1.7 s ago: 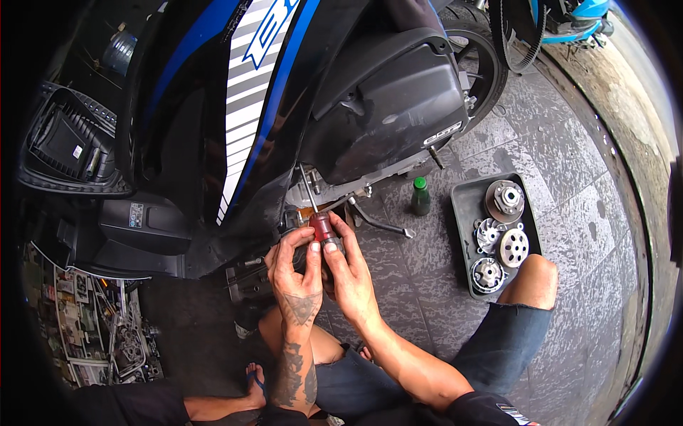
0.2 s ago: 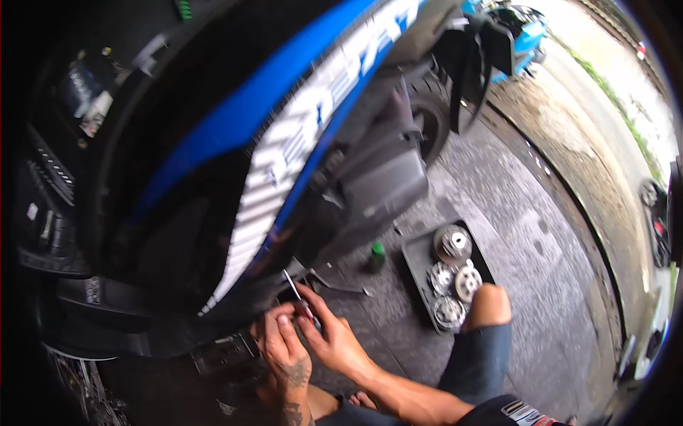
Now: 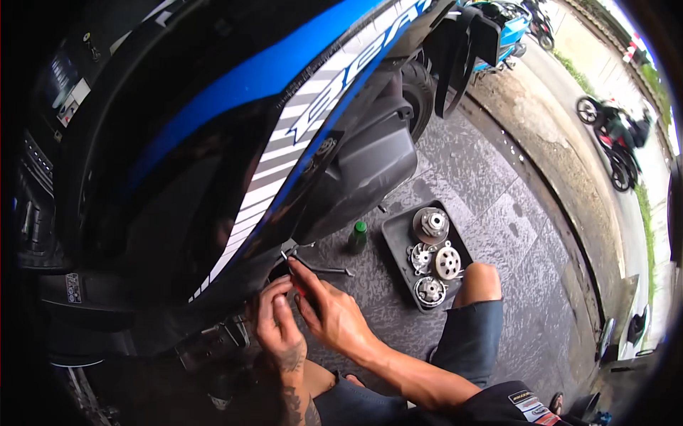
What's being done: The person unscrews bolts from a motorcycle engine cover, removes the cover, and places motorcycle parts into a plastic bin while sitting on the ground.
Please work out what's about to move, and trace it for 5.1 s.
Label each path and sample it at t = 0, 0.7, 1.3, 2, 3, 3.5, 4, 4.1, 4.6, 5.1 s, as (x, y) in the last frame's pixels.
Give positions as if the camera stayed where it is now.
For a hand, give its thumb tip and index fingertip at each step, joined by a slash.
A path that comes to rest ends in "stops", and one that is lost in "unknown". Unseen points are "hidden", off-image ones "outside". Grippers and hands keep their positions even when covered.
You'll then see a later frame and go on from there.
red and black handled screwdriver: (300, 288) (298, 277) (295, 286) (288, 296) (291, 281) (293, 272) (290, 275) (292, 278) (296, 278) (299, 287)
left hand: (273, 299)/(283, 288) (288, 281)/(308, 271) (258, 275)/(297, 264) (257, 289)/(281, 295) (275, 274)/(300, 264) (266, 275)/(300, 242) (265, 272)/(287, 247) (268, 277)/(289, 250) (272, 279)/(298, 249) (275, 285)/(300, 257)
right hand: (300, 298)/(298, 258) (306, 307)/(297, 258) (324, 305)/(316, 286) (292, 317)/(305, 290) (299, 319)/(309, 287) (307, 312)/(312, 283) (313, 308)/(307, 277) (307, 313)/(305, 280) (304, 314)/(316, 287) (309, 318)/(323, 293)

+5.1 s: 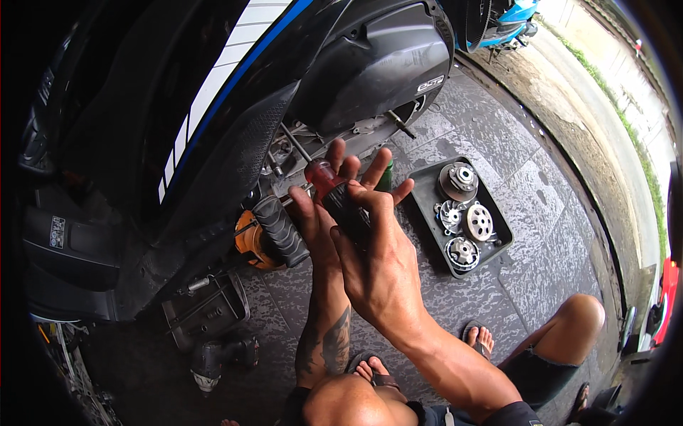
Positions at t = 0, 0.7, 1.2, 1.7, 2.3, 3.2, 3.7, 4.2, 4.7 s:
left hand: (293, 183)/(331, 140) (278, 184)/(315, 161) (297, 193)/(344, 166) (298, 192)/(351, 164) (292, 181)/(342, 169) (290, 192)/(347, 145) (297, 190)/(344, 135) (308, 183)/(334, 129) (312, 199)/(322, 125)
right hand: (336, 233)/(358, 194) (328, 237)/(349, 190) (341, 227)/(352, 195) (353, 231)/(372, 201) (338, 241)/(344, 195) (357, 226)/(371, 192) (357, 227)/(371, 192) (357, 218)/(370, 192) (350, 224)/(364, 187)

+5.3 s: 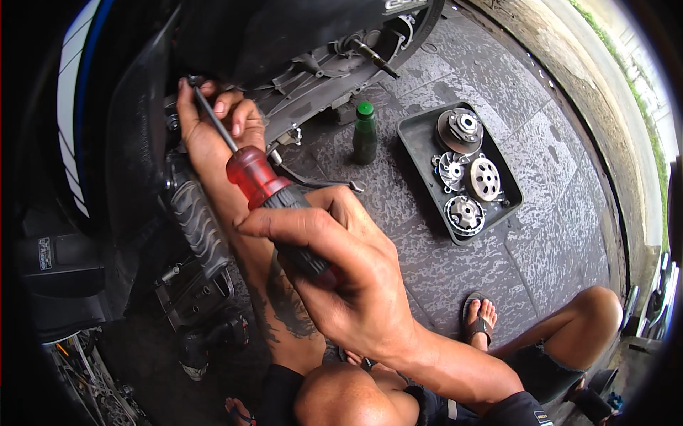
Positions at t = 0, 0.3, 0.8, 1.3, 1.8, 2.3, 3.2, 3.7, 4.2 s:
red and black handled screwdriver: (257, 181) (375, 213) (486, 172) (518, 181) (482, 179) (364, 123) (371, 112) (378, 105) (399, 105)
left hand: (176, 83)/(200, 87) (176, 83)/(193, 90) (163, 88)/(177, 111) (208, 139)/(228, 140) (443, 182)/(434, 170) (336, 78)/(357, 74) (341, 68)/(363, 65) (344, 52)/(365, 76) (364, 61)/(382, 63)
right hand: (291, 258)/(257, 215) (387, 282)/(395, 241) (507, 205)/(500, 181) (528, 208)/(527, 188) (490, 192)/(479, 185) (374, 162)/(376, 110) (391, 135)/(376, 106) (408, 99)/(372, 112) (405, 108)/(397, 75)

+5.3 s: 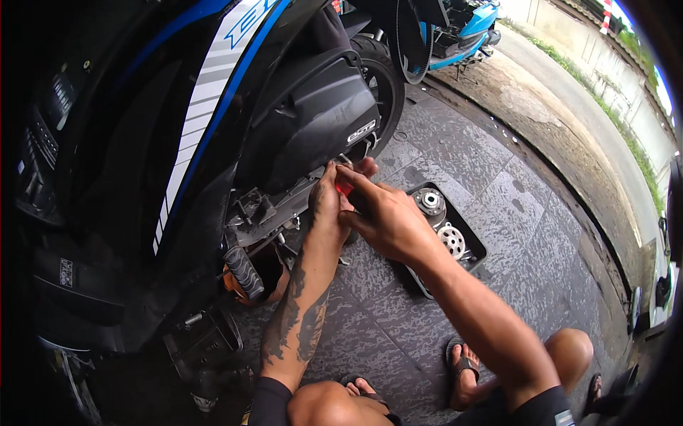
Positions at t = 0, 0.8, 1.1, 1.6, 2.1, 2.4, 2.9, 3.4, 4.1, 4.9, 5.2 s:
red and black handled screwdriver: (345, 185) (355, 190) (346, 188) (351, 189) (356, 193) (361, 188) (345, 185) (353, 188) (367, 190) (355, 189) (355, 186)
left hand: (330, 160)/(349, 161) (333, 158)/(353, 162) (331, 164)/(352, 167) (333, 161)/(352, 168) (334, 162)/(350, 173) (346, 171)/(368, 180) (329, 182)/(362, 184) (336, 184)/(362, 177) (350, 186)/(366, 182) (340, 183)/(364, 180) (339, 187)/(368, 178)
right hand: (346, 201)/(346, 158) (369, 200)/(371, 198) (359, 222)/(358, 196) (372, 215)/(368, 184) (365, 212)/(366, 197) (376, 218)/(371, 182) (362, 218)/(367, 192) (368, 216)/(380, 187) (372, 220)/(378, 198) (365, 211)/(379, 194) (370, 213)/(381, 194)

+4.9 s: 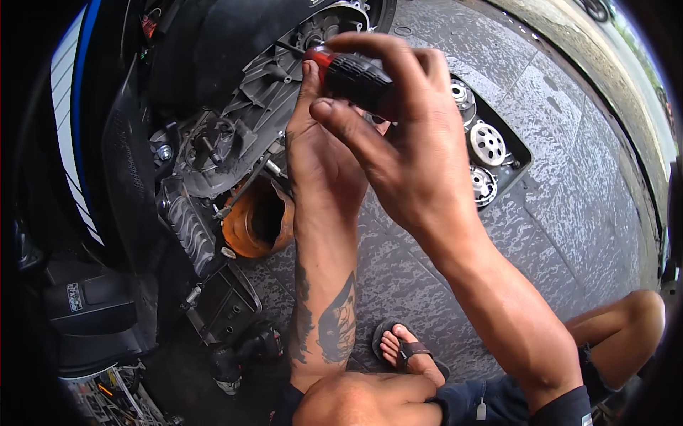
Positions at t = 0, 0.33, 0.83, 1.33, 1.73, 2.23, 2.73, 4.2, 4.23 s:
red and black handled screwdriver: (329, 66) (316, 70) (310, 62) (305, 73) (312, 67) (310, 68) (327, 41) (423, 108) (425, 117)
left hand: (303, 65)/(344, 56) (303, 71)/(350, 51) (306, 57)/(361, 39) (303, 64)/(347, 32) (342, 49)/(367, 35) (324, 69)/(340, 45) (264, 68)/(278, 53) (272, 64)/(288, 50) (271, 64)/(290, 49)
right hand: (351, 94)/(370, 63) (359, 95)/(373, 62) (380, 81)/(392, 61) (365, 86)/(393, 74) (400, 62)/(409, 56) (387, 86)/(402, 72) (332, 115)/(348, 89) (425, 164)/(447, 142) (436, 171)/(459, 151)

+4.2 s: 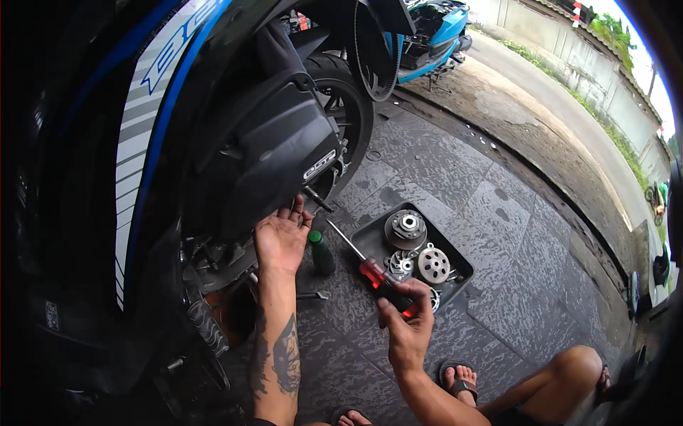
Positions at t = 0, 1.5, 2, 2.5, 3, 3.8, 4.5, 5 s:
red and black handled screwdriver: (372, 274) (354, 348) (357, 362) (367, 363) stops
black plastic air filter cover: (275, 162) (270, 158) (271, 156) (267, 158) (265, 155) (264, 178) (268, 188) (279, 196)
left hand: (269, 200)/(284, 190) (256, 99)/(239, 95) (246, 88)/(234, 82) (247, 95)/(233, 88) (256, 89)/(241, 82) (203, 214)/(177, 226) (217, 235)/(187, 230) (202, 227)/(202, 234)
right hand: (381, 302)/(398, 287) (364, 357)/(366, 349) (366, 373)/(370, 361) (328, 171)/(340, 149) (290, 132)/(310, 97) (303, 120)/(315, 107) (322, 123)/(327, 112) (331, 131)/(330, 122)

